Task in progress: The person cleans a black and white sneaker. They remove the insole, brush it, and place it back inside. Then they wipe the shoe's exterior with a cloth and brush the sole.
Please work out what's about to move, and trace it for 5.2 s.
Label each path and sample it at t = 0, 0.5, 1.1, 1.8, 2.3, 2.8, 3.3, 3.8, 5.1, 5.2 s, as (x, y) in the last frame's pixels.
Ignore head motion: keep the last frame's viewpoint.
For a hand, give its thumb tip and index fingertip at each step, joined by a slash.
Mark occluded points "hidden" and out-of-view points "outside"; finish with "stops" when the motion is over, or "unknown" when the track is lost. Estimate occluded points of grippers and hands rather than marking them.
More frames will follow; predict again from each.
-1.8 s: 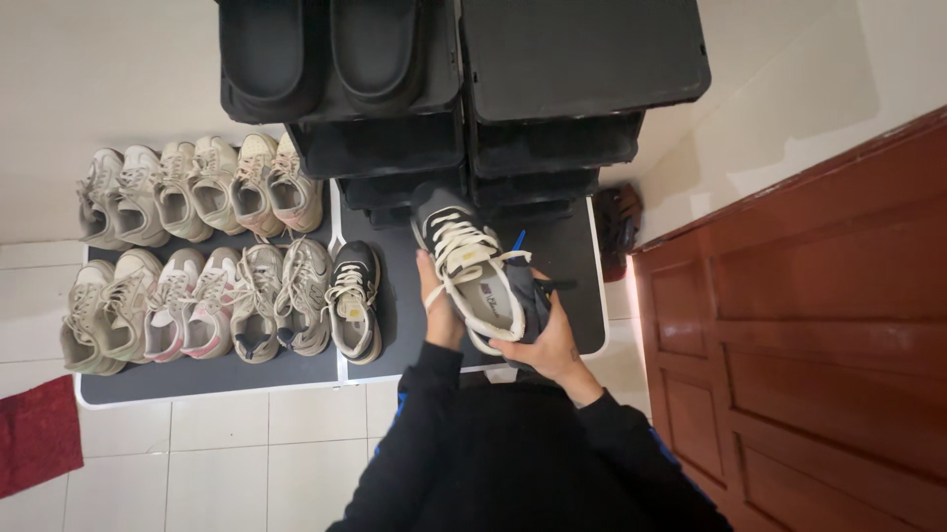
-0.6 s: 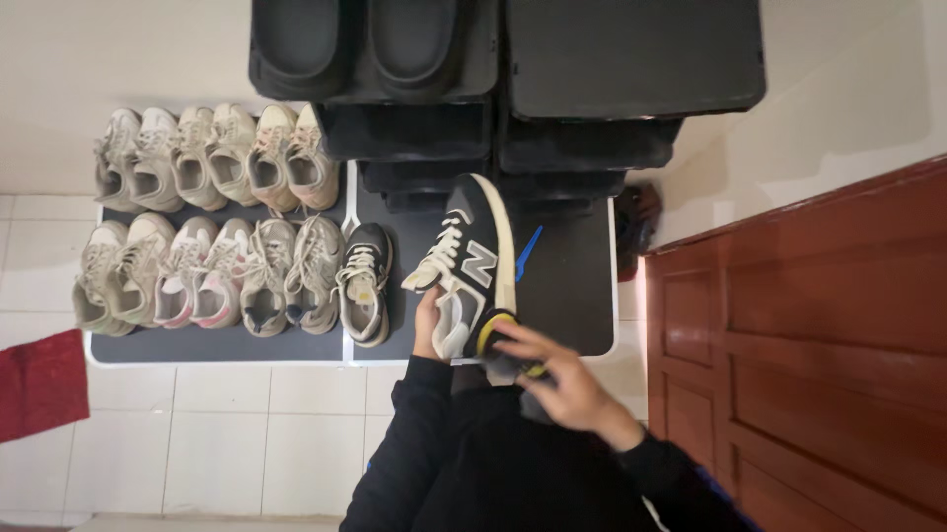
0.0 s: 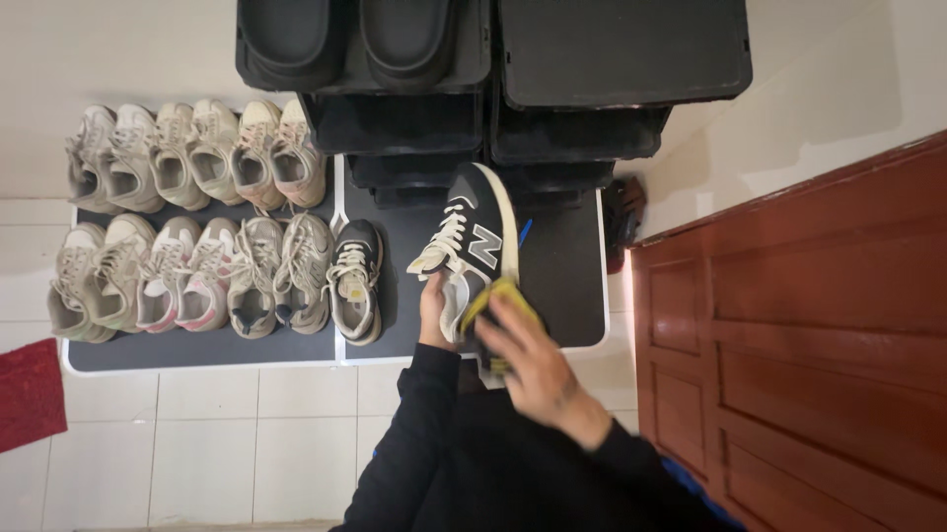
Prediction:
black and white sneaker: (473, 254) (483, 260) (454, 268) (472, 280) (504, 323) (502, 332) (499, 336) (491, 333) (485, 311) (486, 297)
dark grey and yellow cloth: (499, 319) (589, 266) (534, 390) (512, 343) (547, 225) (540, 249) (509, 267) (490, 279) (617, 289) (600, 301)
left hand: (438, 266)/(458, 252) (446, 272)/(465, 256) (411, 282)/(431, 266) (444, 296)/(443, 257) (478, 339)/(479, 293) (476, 338)/(482, 299) (475, 338)/(484, 303) (465, 335)/(476, 308) (459, 320)/(456, 277) (462, 313)/(454, 269)
right hand: (506, 363)/(478, 319) (580, 269)/(585, 227) (536, 402)/(517, 372) (506, 347)/(517, 306) (545, 231)/(554, 193) (546, 244)/(556, 213) (526, 274)/(512, 251) (521, 295)/(493, 276) (646, 295)/(631, 273) (619, 300)/(611, 276)

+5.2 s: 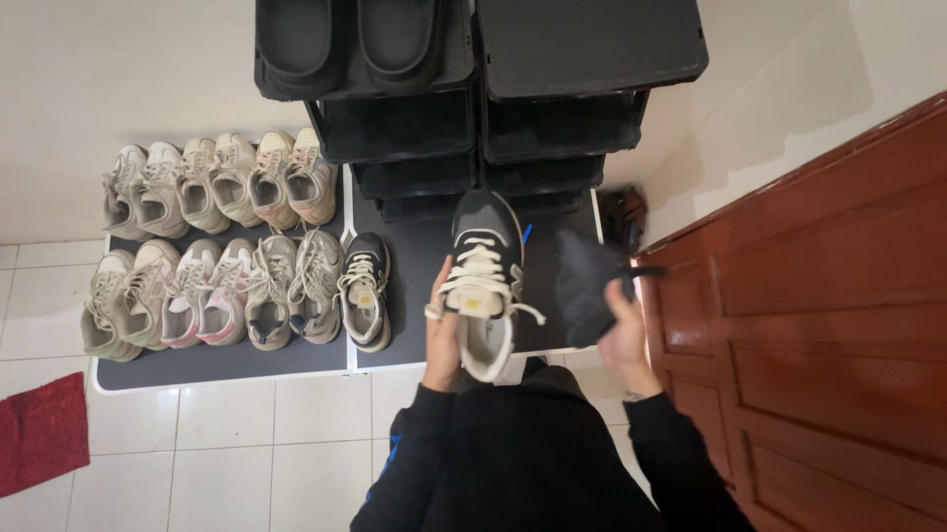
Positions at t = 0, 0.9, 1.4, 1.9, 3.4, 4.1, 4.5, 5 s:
black and white sneaker: (482, 284) (493, 299) (490, 297) (440, 257) (426, 267) (441, 267) stops
dark grey and yellow cloth: (592, 285) (544, 299) (592, 274) (529, 308) (533, 313) (504, 308) (499, 300) (489, 301)
left hand: (460, 298)/(452, 260) (451, 282)/(484, 276) (445, 285)/(479, 269) (396, 258)/(405, 245) (395, 276)/(372, 270) (456, 278)/(389, 268) (458, 279)/(388, 277) (462, 282)/(396, 272)
right hand: (610, 282)/(601, 262) (545, 296)/(525, 295) (624, 270)/(594, 253) (527, 327)/(521, 295) (549, 314)/(543, 297) (520, 281)/(513, 280) (496, 301)/(524, 275) (495, 296)/(487, 289)

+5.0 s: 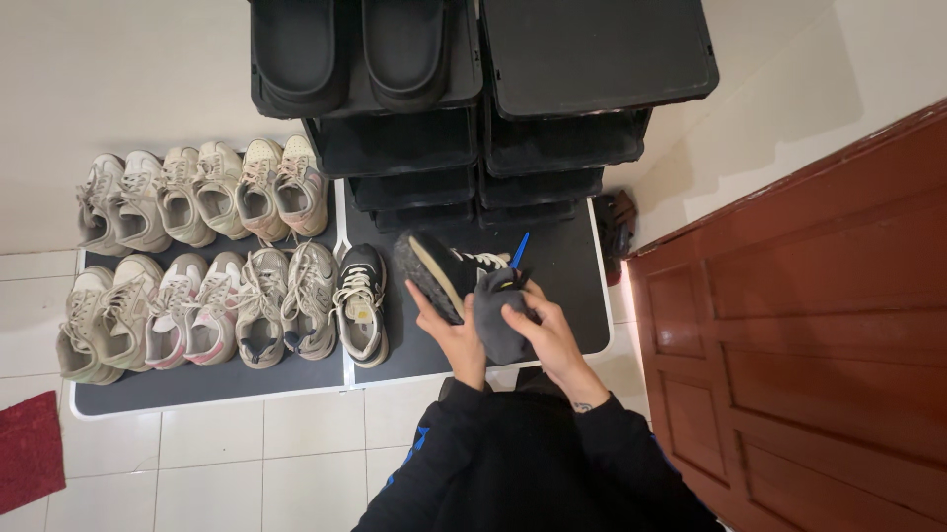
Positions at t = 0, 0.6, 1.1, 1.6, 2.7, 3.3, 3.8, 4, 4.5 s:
black and white sneaker: (448, 276) (471, 275) (501, 308) (459, 278) (440, 271) (424, 278) (405, 269) (412, 268) (434, 255)
dark grey and yellow cloth: (502, 315) (495, 327) (508, 250) (472, 311) (467, 317) (491, 331) (499, 298) (474, 309) (469, 303)
left hand: (471, 294)/(403, 285) (483, 295)/(428, 263) (479, 295)/(455, 261) (445, 280)/(417, 250) (408, 283)/(388, 264) (393, 287)/(422, 263) (380, 288)/(399, 266) (393, 287)/(393, 282) (417, 280)/(399, 262)
right hand: (508, 310)/(498, 302) (494, 355)/(501, 298) (517, 235)/(521, 203) (488, 334)/(457, 297) (484, 352)/(452, 320) (484, 336)/(501, 292) (485, 307)/(502, 268) (482, 319)/(479, 276) (474, 321)/(448, 281)

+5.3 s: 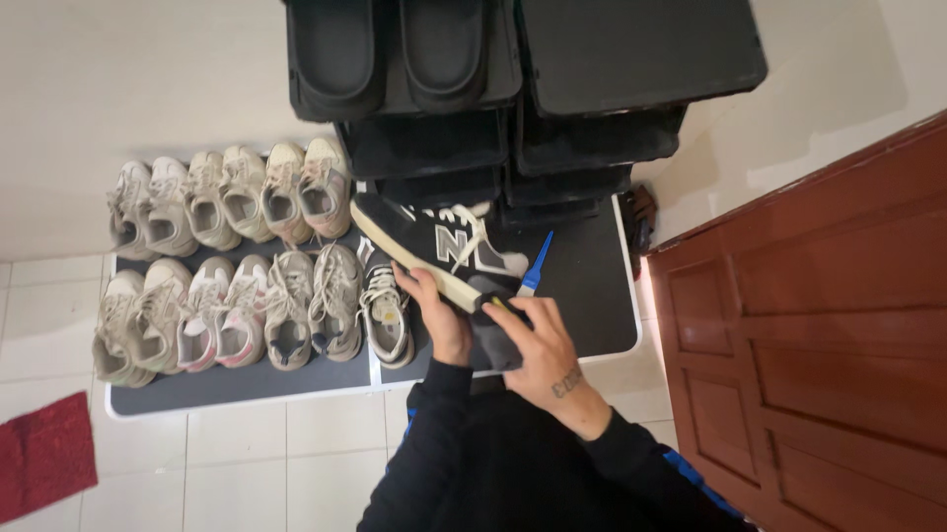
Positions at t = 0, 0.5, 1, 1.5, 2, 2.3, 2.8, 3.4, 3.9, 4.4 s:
black and white sneaker: (441, 253) (439, 253) (435, 254) (446, 250) (469, 261) (475, 272) (527, 282) (519, 269) (508, 272) (519, 274)
dark grey and yellow cloth: (496, 332) (502, 328) (503, 329) (516, 327) (552, 331) (609, 302) (643, 344) (639, 330) (595, 295) (599, 295)
left hand: (415, 269)/(402, 252) (418, 274)/(393, 258) (416, 274)/(388, 259) (430, 270)/(400, 255) (443, 286)/(428, 270) (447, 299)/(465, 257) (516, 285)/(545, 263) (520, 290)/(548, 274) (484, 287)/(492, 262) (503, 296)/(508, 279)
right hand: (504, 352)/(488, 300) (512, 344)/(495, 297) (499, 346)/(492, 299) (515, 334)/(506, 298) (551, 343)/(540, 307) (602, 307)/(606, 273) (624, 342)/(639, 311) (623, 328)/(623, 297) (580, 299)/(586, 269) (586, 305)/(594, 273)

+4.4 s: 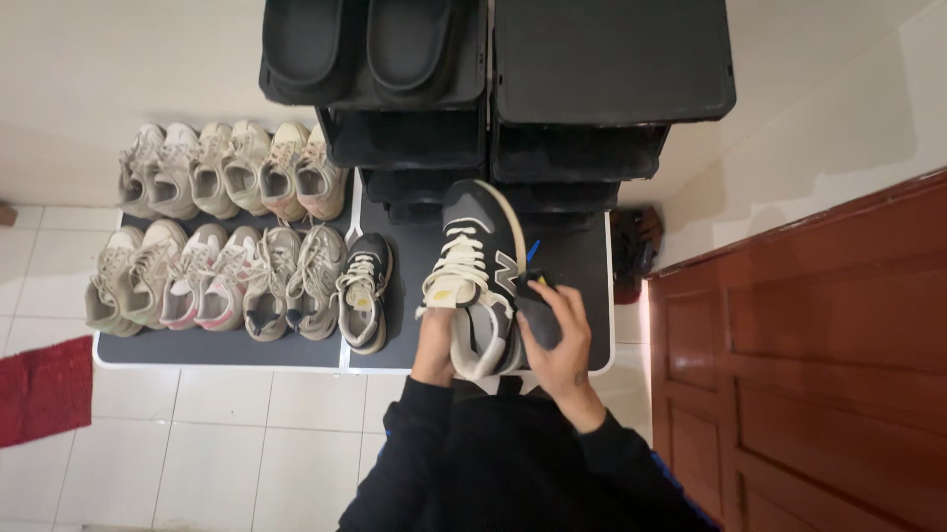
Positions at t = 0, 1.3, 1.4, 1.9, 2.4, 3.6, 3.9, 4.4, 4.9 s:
black and white sneaker: (476, 278) (470, 300) (483, 304) (450, 286) (438, 276) (504, 324) (500, 342) (501, 356) (500, 359)
dark grey and yellow cloth: (536, 309) (521, 326) (522, 298) (505, 356) (504, 340) (555, 279) (506, 341) (499, 302) (499, 320)
left hand: (456, 297)/(467, 281) (457, 314)/(466, 302) (468, 318)/(477, 307) (443, 306)/(452, 295) (421, 294)/(429, 280) (480, 345)/(473, 293) (483, 353)/(475, 295) (479, 356)/(481, 307) (480, 352)/(487, 313)
right hand: (522, 317)/(533, 286) (511, 325)/(517, 294) (511, 299)/(515, 266) (507, 363)/(502, 328) (493, 350)/(497, 315) (543, 296)/(560, 244) (506, 362)/(475, 340) (521, 329)/(486, 317) (509, 352)/(490, 336)

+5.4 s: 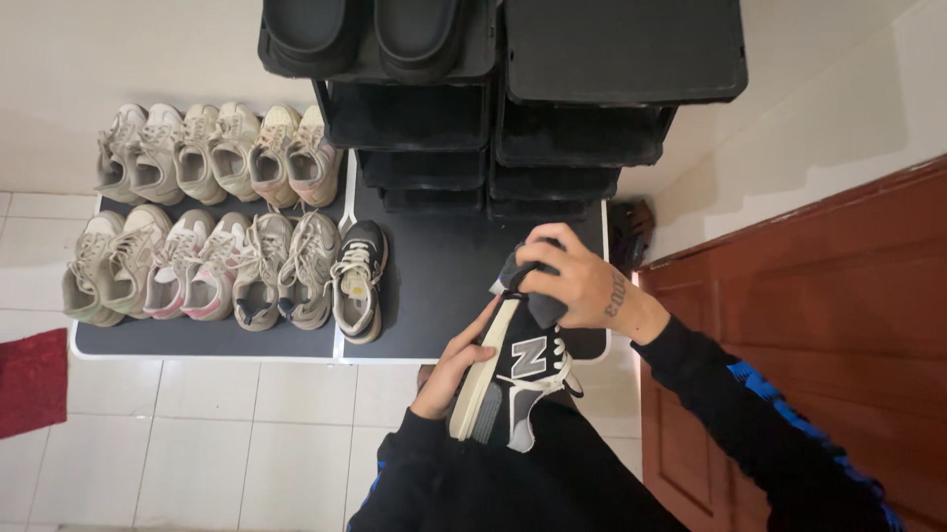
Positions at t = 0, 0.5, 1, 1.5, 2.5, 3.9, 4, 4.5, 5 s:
black and white sneaker: (515, 355) (511, 352) (513, 357) (518, 351) (538, 321) (507, 325) (495, 316) (477, 295) (486, 284)
dark grey and yellow cloth: (534, 285) (529, 297) (504, 338) (581, 249) (581, 265) (544, 267) (549, 270) (562, 278) (562, 278)
left hand: (488, 352)/(502, 298) (482, 352)/(493, 297) (486, 346)/(493, 312) (490, 360)/(500, 302) (531, 349)/(504, 267) (510, 364)/(482, 283) (497, 340)/(453, 268) (486, 265)/(428, 250) (458, 287)/(460, 269)
right hand: (547, 306)/(528, 289) (547, 320)/(534, 306) (532, 362)/(501, 346) (587, 267)/(573, 247) (573, 274)/(578, 243) (534, 267)/(537, 246) (540, 269)/(551, 244) (512, 297)/(523, 262) (493, 287)/(499, 269)

